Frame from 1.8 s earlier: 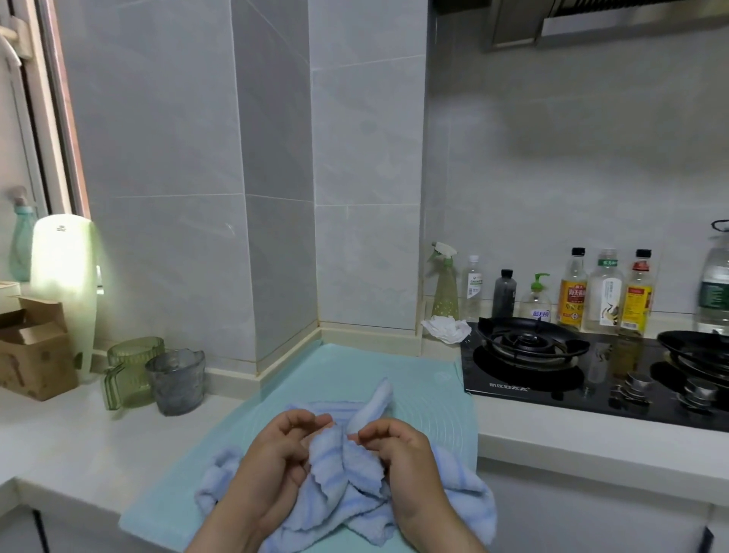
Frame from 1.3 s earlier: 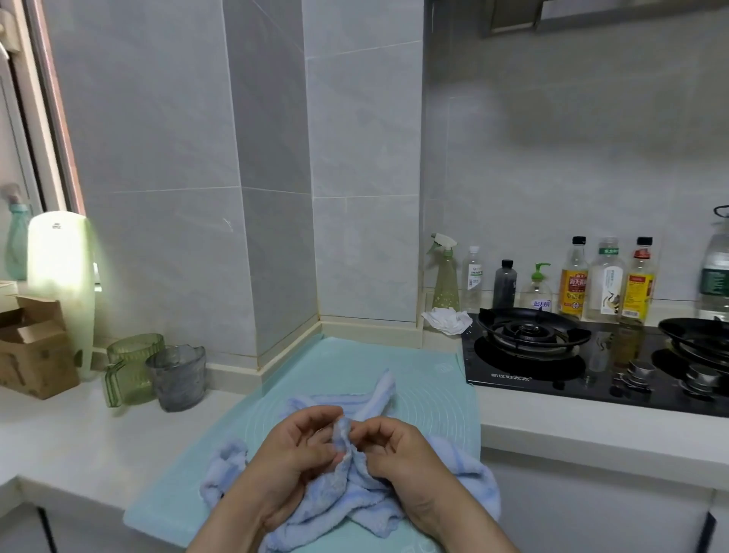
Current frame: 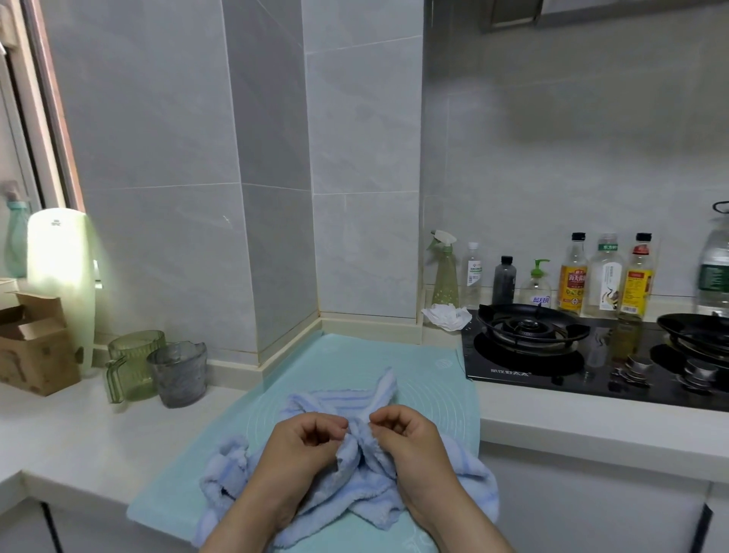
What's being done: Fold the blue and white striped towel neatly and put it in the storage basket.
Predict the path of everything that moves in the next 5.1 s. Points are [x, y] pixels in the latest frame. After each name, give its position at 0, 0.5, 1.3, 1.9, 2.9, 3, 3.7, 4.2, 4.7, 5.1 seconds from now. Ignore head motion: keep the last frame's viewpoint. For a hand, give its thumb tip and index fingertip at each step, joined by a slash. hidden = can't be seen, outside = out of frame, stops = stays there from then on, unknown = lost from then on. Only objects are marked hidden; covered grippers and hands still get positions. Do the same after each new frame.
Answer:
blue and white striped towel: [351, 473] [352, 476] [369, 414] [439, 361] [468, 332] [470, 335] [485, 316] [486, 313] [447, 318] [450, 317]
left hand: [348, 448]/[350, 447] [348, 449]/[353, 448] [393, 310]/[386, 318] [474, 238]/[469, 255] [539, 198]/[535, 205] [529, 202]/[533, 205] [496, 273]/[459, 273] [395, 316]/[391, 295] [361, 319]/[339, 278] [310, 347]/[307, 321]
right hand: [369, 432]/[368, 429] [378, 426]/[373, 437] [401, 356]/[406, 332] [485, 266]/[514, 269] [535, 245]/[551, 216] [536, 244]/[556, 214] [551, 173]/[561, 156] [585, 154]/[537, 172] [564, 179]/[548, 189] [559, 168]/[543, 178]

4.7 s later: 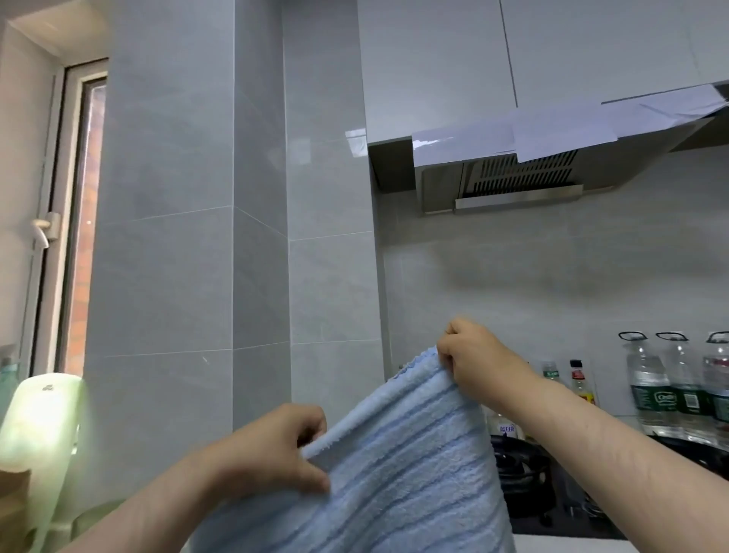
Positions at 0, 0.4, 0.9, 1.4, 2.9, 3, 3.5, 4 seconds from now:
blue and white striped towel: [393, 477] [396, 475] [383, 478] [352, 476] [340, 466] [335, 465] [311, 465] [323, 520]
left hand: [327, 484]/[311, 448] [288, 513]/[285, 488] [243, 480]/[255, 484] [223, 429]/[191, 439] [169, 374]/[166, 397] [164, 372]/[163, 392] [138, 344]/[145, 355] [189, 412]/[196, 420]
right hand: [463, 360]/[453, 367] [461, 349]/[450, 359] [461, 345]/[451, 361] [462, 357]/[451, 374] [466, 336]/[451, 321] [465, 334]/[450, 319] [461, 333]/[455, 315] [449, 409]/[439, 397]

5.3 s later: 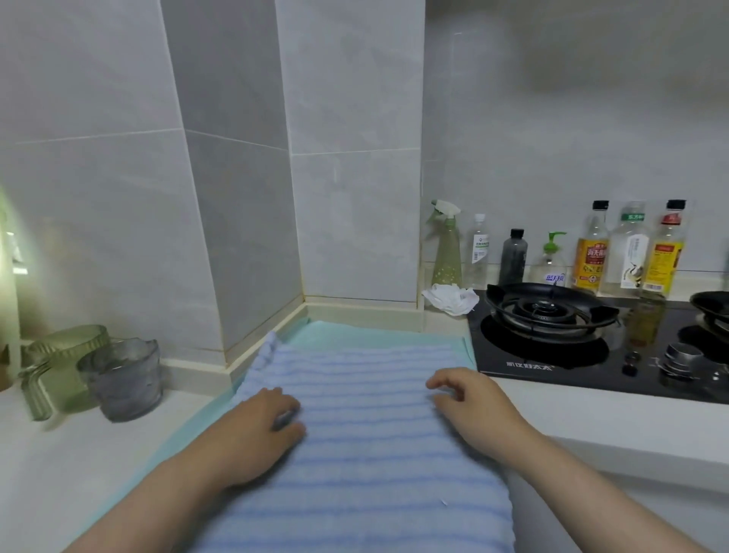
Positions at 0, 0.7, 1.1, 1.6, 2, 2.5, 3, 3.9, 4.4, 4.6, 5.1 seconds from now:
blue and white striped towel: [364, 450] [348, 463] [354, 460] [347, 478] [346, 501] outside outside [331, 474] [331, 472] [327, 477] [324, 478]
left hand: [303, 419]/[299, 413] [179, 539]/[182, 505] [153, 533]/[158, 530] outside outside outside [80, 534]/outside [194, 428]/[202, 440] [199, 422]/[201, 434] [153, 447]/[145, 470] outside
right hand: [436, 398]/[425, 390] outside/[506, 510] [557, 534]/[530, 522] outside/[534, 532] [564, 538]/outside outside [551, 489]/[557, 514] [455, 397]/[449, 413] [453, 397]/[455, 407] [472, 411]/[476, 419] [506, 494]/[508, 489]

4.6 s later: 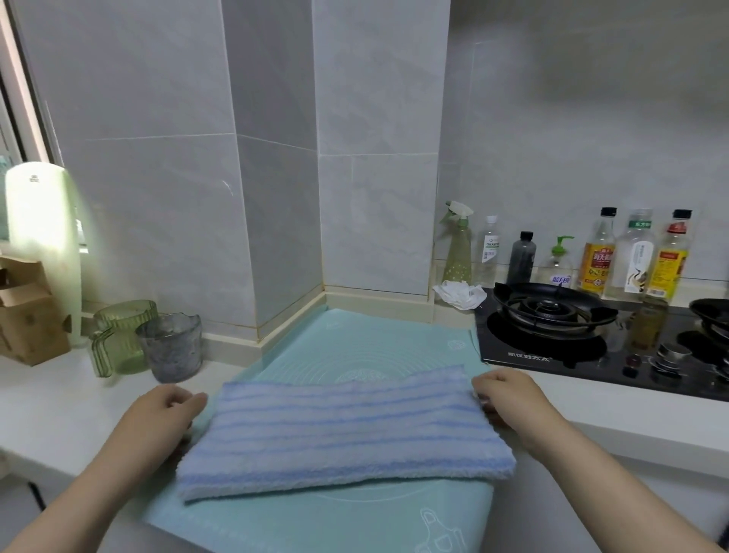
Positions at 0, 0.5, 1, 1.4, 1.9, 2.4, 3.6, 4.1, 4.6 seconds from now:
blue and white striped towel: [346, 434] [346, 431] [348, 430] [353, 452] [351, 450] [374, 445] [361, 457] [352, 443] [321, 449]
left hand: [206, 398]/[199, 416] [191, 480]/[199, 478] [207, 457]/[201, 467] [195, 461]/[174, 465] [382, 458]/[353, 400] [398, 460]/[367, 396] [284, 364]/[325, 405] [345, 404]/[352, 365] [261, 454]/[283, 401]
right hand: [474, 387]/[477, 393] [498, 452]/[501, 448] [491, 452]/[489, 452] [501, 478]/[500, 455] [475, 439]/[460, 407] [509, 436]/[470, 373] [346, 397]/[330, 359] [385, 478]/[387, 409] [390, 478]/[368, 419]

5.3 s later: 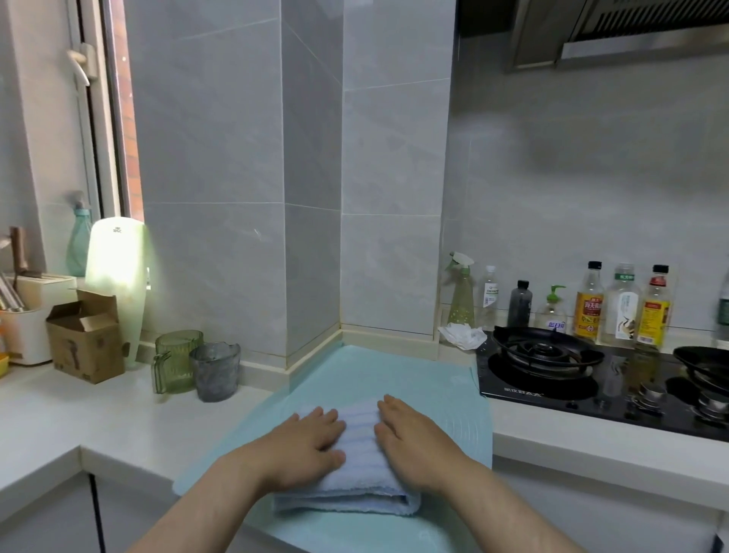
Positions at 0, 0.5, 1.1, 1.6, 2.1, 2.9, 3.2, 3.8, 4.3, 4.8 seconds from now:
blue and white striped towel: [353, 462] [350, 460] [346, 445] [376, 397] [375, 454] [375, 451] [374, 445] [374, 462] [377, 469] [378, 470]
left hand: [351, 449]/[346, 412] [342, 474]/[325, 413] [346, 408]/[349, 348] [367, 347]/[369, 337] [338, 434]/[327, 422] [331, 421]/[338, 407] [333, 436]/[340, 411] [312, 463]/[329, 449] [331, 442]/[323, 457] [336, 470]/[332, 473]
right hand: [380, 419]/[380, 394] [379, 440]/[387, 418] [393, 418]/[375, 388] [425, 411]/[423, 382] [422, 445]/[429, 432] [424, 423]/[413, 422] [422, 447]/[413, 416] [428, 478]/[424, 454] [432, 433]/[431, 454] [428, 465]/[409, 447]

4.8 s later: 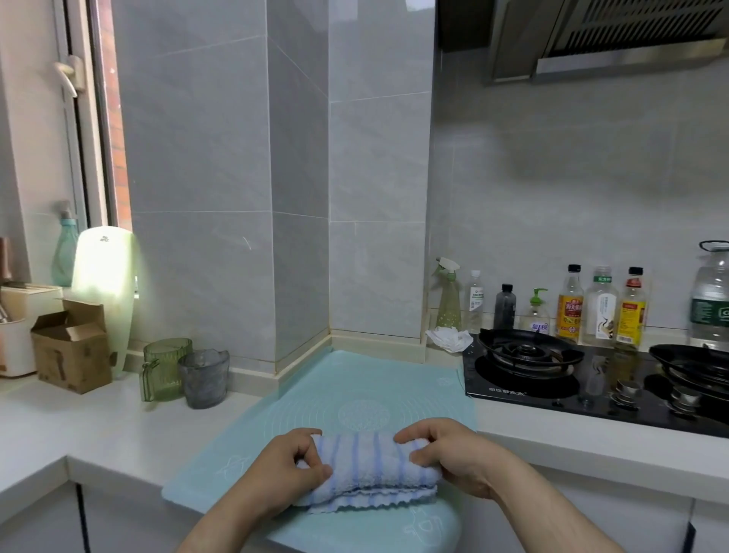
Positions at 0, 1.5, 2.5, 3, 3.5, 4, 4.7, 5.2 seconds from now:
blue and white striped towel: [364, 470] [352, 431] [354, 426] [353, 418] [384, 340] [465, 259] [719, 232] outside
left hand: [324, 471]/[319, 474] [321, 454]/[318, 402] [322, 451]/[317, 402] [321, 427]/[315, 405] [348, 340]/[347, 325] [425, 256]/[423, 249] [680, 228]/[652, 221] outside
right hand: [413, 463]/[395, 446] [401, 442]/[392, 402] [394, 428]/[398, 388] [391, 435]/[384, 402] [437, 370]/[425, 335] [524, 282]/[517, 254] outside outside

